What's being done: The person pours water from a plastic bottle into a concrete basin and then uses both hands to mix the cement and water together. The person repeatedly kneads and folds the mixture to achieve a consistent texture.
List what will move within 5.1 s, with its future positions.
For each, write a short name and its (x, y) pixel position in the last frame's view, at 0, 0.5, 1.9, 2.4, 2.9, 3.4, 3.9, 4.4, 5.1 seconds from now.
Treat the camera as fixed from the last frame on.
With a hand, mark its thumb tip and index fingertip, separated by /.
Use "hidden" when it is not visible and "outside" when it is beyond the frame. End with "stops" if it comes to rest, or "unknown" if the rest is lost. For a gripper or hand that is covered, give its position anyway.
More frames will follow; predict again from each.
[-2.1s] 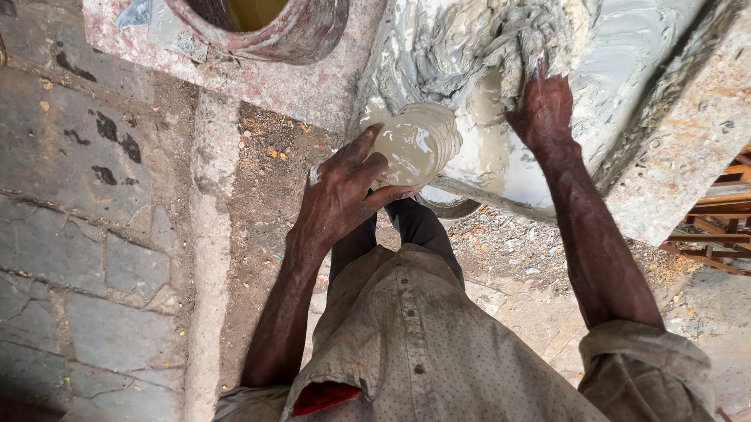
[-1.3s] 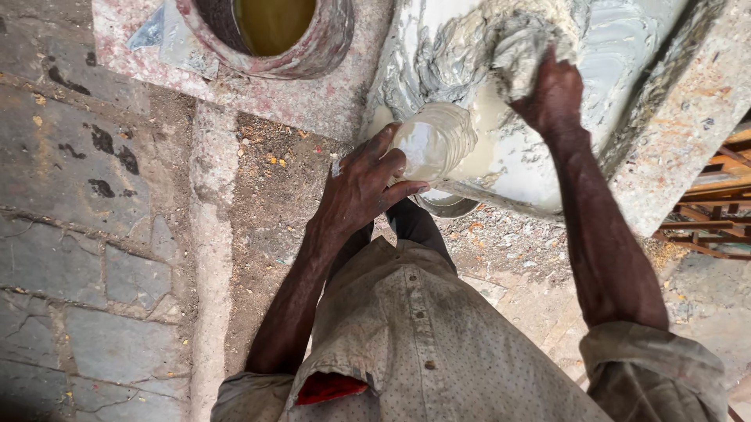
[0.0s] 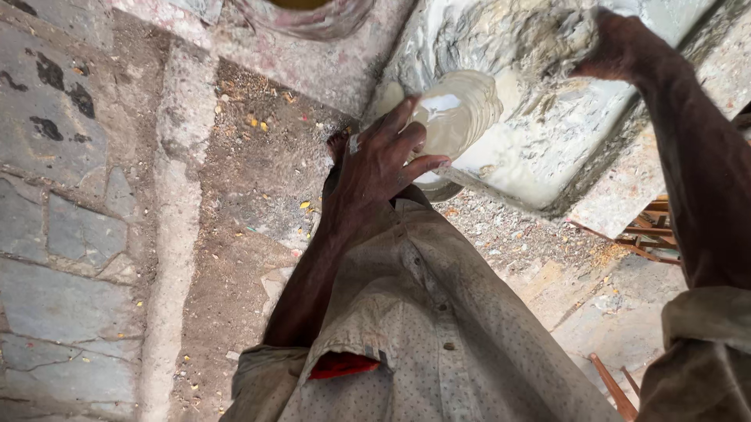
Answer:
clear plastic bottle: (452, 117) (464, 120) (481, 122) (483, 127) (530, 48) outside hidden hidden hidden
lump of wet cement mixture: (542, 42) (538, 87) (528, 91) (532, 95) (521, 90) (516, 83) (516, 88) (527, 81) (515, 93)
left hand: (443, 163)/(413, 148) (448, 163)/(419, 148) (463, 166)/(431, 151) (458, 164)/(428, 148) (474, 60)/(443, 52) outside outside (504, 114)/(541, 47) (482, 121)/(527, 63)
right hand: (568, 78)/(596, 26) (564, 118)/(570, 61) (541, 113)/(557, 76) (550, 115)/(558, 91) (546, 108)/(548, 87) (541, 107)/(539, 84) (536, 109)/(539, 90) (536, 102)/(539, 84) (517, 124)/(530, 98)

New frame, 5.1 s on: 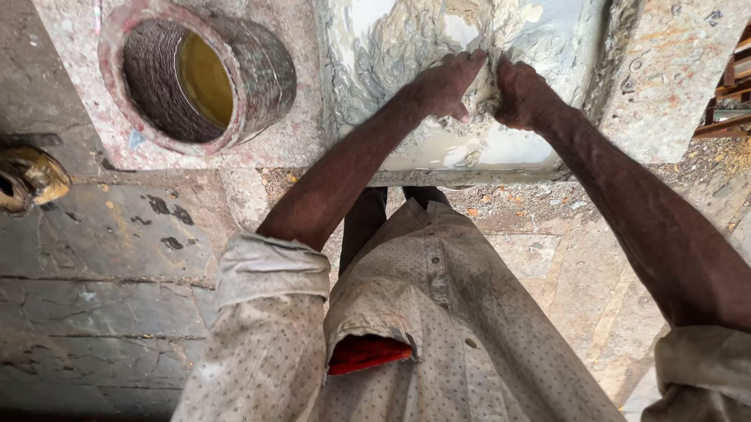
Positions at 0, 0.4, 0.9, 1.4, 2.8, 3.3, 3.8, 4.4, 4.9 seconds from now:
lump of wet cement mixture: (481, 84) (469, 98) (465, 98) (476, 111) (433, 116) (432, 130) (422, 129) (420, 121) (433, 128)
left hand: (463, 122)/(478, 53) (454, 125)/(464, 71) (441, 123)/(457, 58) (445, 124)/(485, 66) (419, 142)/(406, 81) (416, 154)/(425, 90) (413, 152)/(407, 90) (425, 132)/(380, 97) (435, 156)/(415, 94)
right hand: (498, 109)/(500, 80) (481, 110)/(484, 88) (472, 121)/(485, 72) (473, 145)/(484, 108) (455, 148)/(467, 103) (442, 167)/(459, 127) (433, 170)/(444, 149) (449, 169)/(463, 142) (443, 166)/(454, 130)

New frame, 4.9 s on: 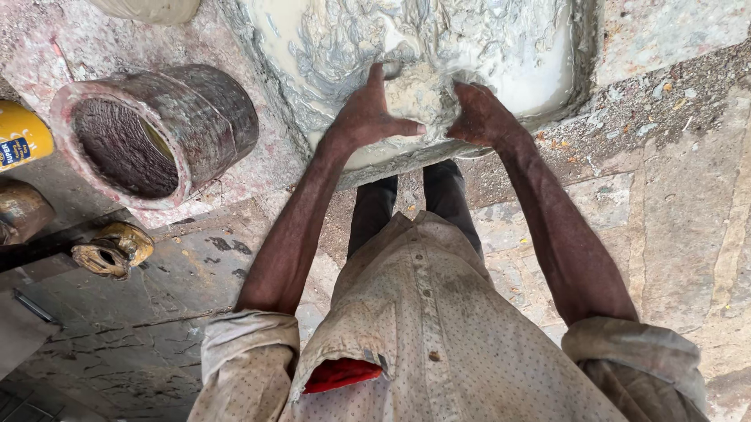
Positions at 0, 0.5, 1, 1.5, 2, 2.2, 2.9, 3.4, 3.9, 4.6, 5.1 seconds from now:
lump of wet cement mixture: (420, 96) (408, 101) (421, 105) (408, 88) (391, 88) (389, 98) (392, 102) (386, 102) (383, 103) (411, 102) (434, 102)
left hand: (422, 131)/(388, 66) (381, 115)/(352, 92) (407, 137)/(373, 79) (411, 125)/(374, 103) (369, 120)/(333, 99) (363, 127)/(333, 109) (365, 130)/(331, 115) (363, 141)/(333, 126) (360, 145)/(335, 135) (386, 152)/(365, 116) (426, 137)/(393, 86)
right hand: (446, 132)/(449, 89) (454, 139)/(476, 77) (453, 134)/(458, 69) (444, 127)/(453, 82) (478, 93)/(486, 77) (458, 93)/(474, 70) (465, 125)/(486, 71) (465, 54)/(462, 38) (470, 63)/(476, 35) (474, 113)/(455, 43) (475, 119)/(456, 78)

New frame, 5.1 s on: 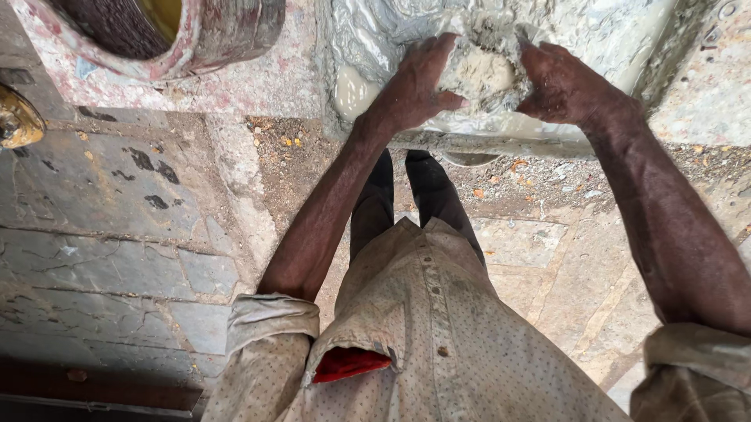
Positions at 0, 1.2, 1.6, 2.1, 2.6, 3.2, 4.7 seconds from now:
lump of wet cement mixture: (485, 73) (477, 62) (477, 64) (485, 64) (476, 64) (485, 66) (492, 51)
left hand: (461, 107)/(451, 37) (456, 77)/(408, 34) (455, 69)/(407, 27) (451, 73)/(411, 35) (451, 75)/(408, 34) (451, 79)/(417, 38) (480, 66)/outside
right hand: (515, 106)/(515, 55) (519, 94)/(535, 44) (537, 74)/(550, 45) (550, 91)/(558, 54) (524, 101)/(547, 57) (536, 95)/(556, 44) (511, 82)/(530, 16)

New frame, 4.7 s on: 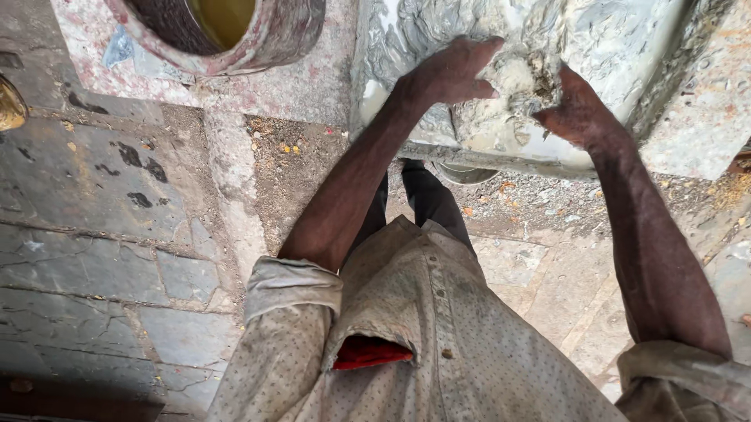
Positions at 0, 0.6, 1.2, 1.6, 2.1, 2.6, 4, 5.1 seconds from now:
lump of wet cement mixture: (512, 84) (512, 82) (507, 78) (491, 98) (524, 71) (533, 64) (537, 42) (516, 39)
left hand: (499, 97)/(506, 34) (487, 108)/(481, 51) (485, 87)/(480, 42) (456, 133)/(461, 67) (484, 86)/(506, 28) (447, 43)/(440, 22) (504, 37)/(500, 14) (506, 35)/(468, 10)
right hand: (527, 115)/(550, 56) (522, 109)/(539, 84) (521, 101)/(540, 74) (501, 138)/(522, 85) (538, 103)/(568, 63) (564, 63)/(585, 45) (501, 93)/(510, 59) (492, 78)/(494, 64)

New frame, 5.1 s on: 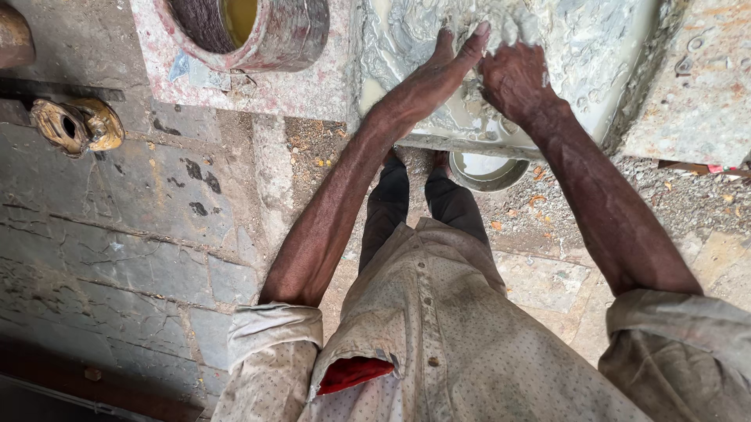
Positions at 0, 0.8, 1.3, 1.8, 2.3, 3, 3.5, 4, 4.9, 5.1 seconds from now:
lump of wet cement mixture: (490, 42) (482, 45) (489, 30) (489, 30) (489, 30) (525, 17) (489, 15) (476, 27) outside (486, 15)
left hand: (477, 39)/(451, 19) (472, 42)/outside (360, 79)/(347, 77) (358, 93)/(369, 81) (381, 99)/(388, 87) (422, 97)/(425, 85) (430, 93)/(424, 84) (447, 93)/(432, 79) (447, 110)/(430, 92) (445, 109)/(427, 92)
right hand: (489, 82)/(491, 68) (503, 64)/(508, 68) (450, 58)/(445, 32) (441, 102)/(438, 74) (449, 43)/(457, 8) (566, 6)/outside (532, 22)/outside outside (534, 6)/outside outside

